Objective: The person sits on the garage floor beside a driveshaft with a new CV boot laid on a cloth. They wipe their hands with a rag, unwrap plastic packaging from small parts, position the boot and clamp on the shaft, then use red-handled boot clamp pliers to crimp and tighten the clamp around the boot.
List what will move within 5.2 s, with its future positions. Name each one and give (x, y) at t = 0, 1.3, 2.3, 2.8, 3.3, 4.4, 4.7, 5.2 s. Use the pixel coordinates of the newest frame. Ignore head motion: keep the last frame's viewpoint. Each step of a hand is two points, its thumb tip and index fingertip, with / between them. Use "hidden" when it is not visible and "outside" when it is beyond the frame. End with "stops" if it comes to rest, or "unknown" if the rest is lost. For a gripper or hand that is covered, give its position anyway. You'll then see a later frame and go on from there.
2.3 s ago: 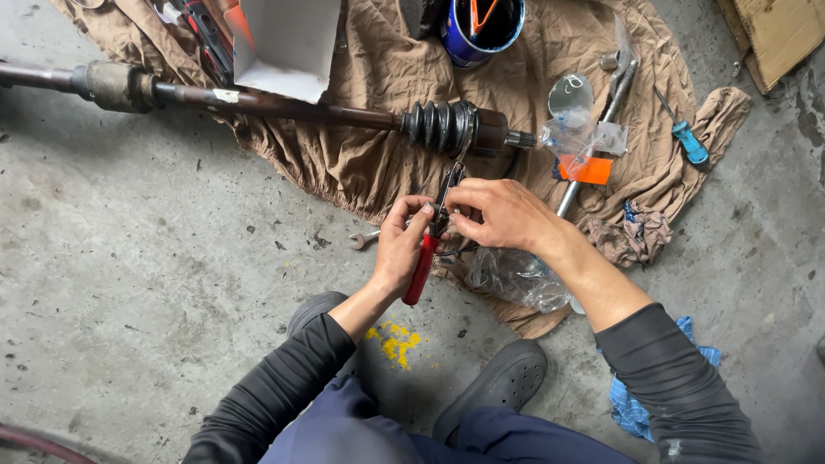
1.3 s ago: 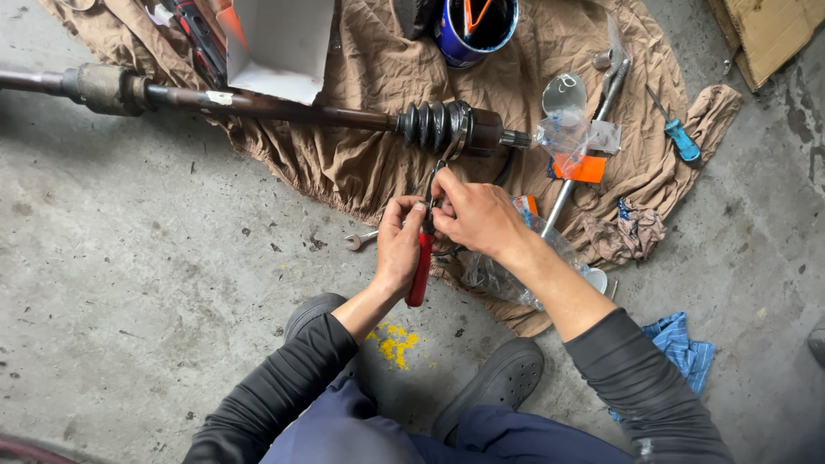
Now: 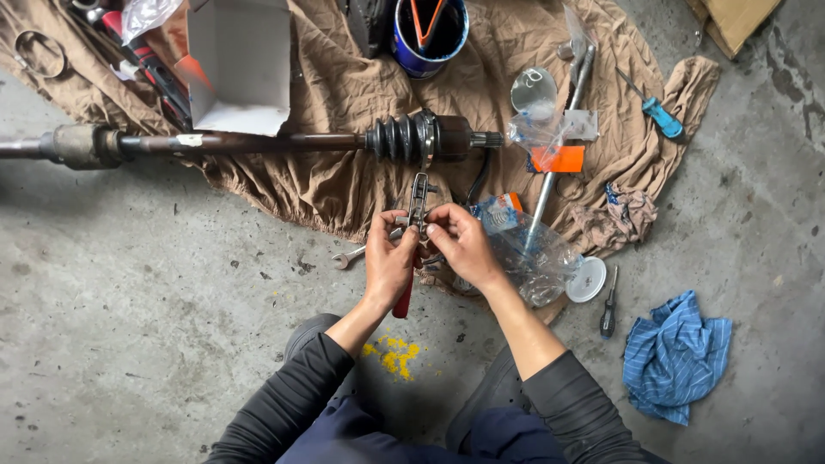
red-handled boot clamp pliers: (412, 245) (415, 258) (416, 261) (408, 255) (406, 250) (396, 245) (390, 246) (386, 245)
clear plastic bag with blue and orange label: (528, 251) (528, 251) (528, 251) (528, 251) (528, 251) (528, 251) (522, 249) (496, 261)
left hand: (414, 227)/(405, 215) (406, 237)/(410, 229) (411, 239)/(408, 230) (413, 237)/(409, 229) (411, 236)/(408, 224) (400, 227)/(396, 215) (392, 229)/(391, 217) (388, 227)/(385, 217)
right hand: (428, 228)/(428, 221) (425, 217)/(423, 210) (422, 225)/(420, 209) (417, 227)/(412, 204) (418, 168)/(420, 170) (449, 241)/(440, 238) (472, 248)/(464, 241) (497, 242)/(500, 238)

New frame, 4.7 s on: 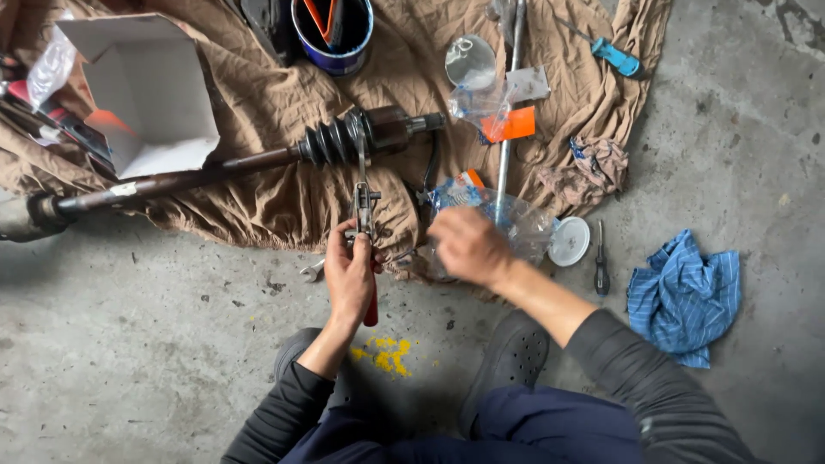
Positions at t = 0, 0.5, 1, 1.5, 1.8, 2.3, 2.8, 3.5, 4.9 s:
red-handled boot clamp pliers: (366, 251) (364, 250) (368, 249) (375, 245) (389, 241) (389, 241) (389, 241) (389, 241) (362, 216)
clear plastic bag with blue and orange label: (505, 224) (482, 244) (511, 240) stops
small dark-blue-handled screwdriver: hidden hidden (423, 252) (437, 249) (508, 232) (599, 254) (594, 197) (616, 226) (438, 196)
small stained pinkish rag: (589, 170) (589, 170) (589, 170) (589, 170) (589, 170) (613, 194) (627, 184) (650, 156) (649, 180)
left hand: (363, 234)/(360, 223) (360, 233)/(356, 223) (364, 233)/(359, 223) (371, 230)/(359, 220) (386, 240)/(356, 216) (594, 220)/(587, 210) (616, 187)/(606, 182) (636, 127)/(620, 121) (366, 215)/(367, 233)
right hand: (447, 236)/(438, 231) (469, 225)/(472, 221) (438, 251)/(441, 248) (444, 255)/(441, 249) (510, 236)/(510, 229) (605, 253)/(588, 247) (597, 198)/(595, 201) (621, 239)/(620, 236) (436, 195)/(438, 193)

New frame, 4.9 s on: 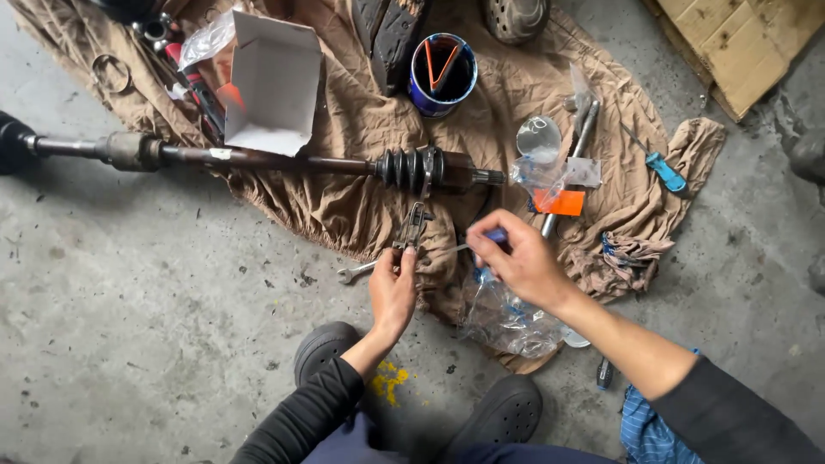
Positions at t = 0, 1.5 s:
red-handled boot clamp pliers: (405, 251) (418, 239)
right hand: (474, 241)/(474, 242) (403, 268)/(416, 262)

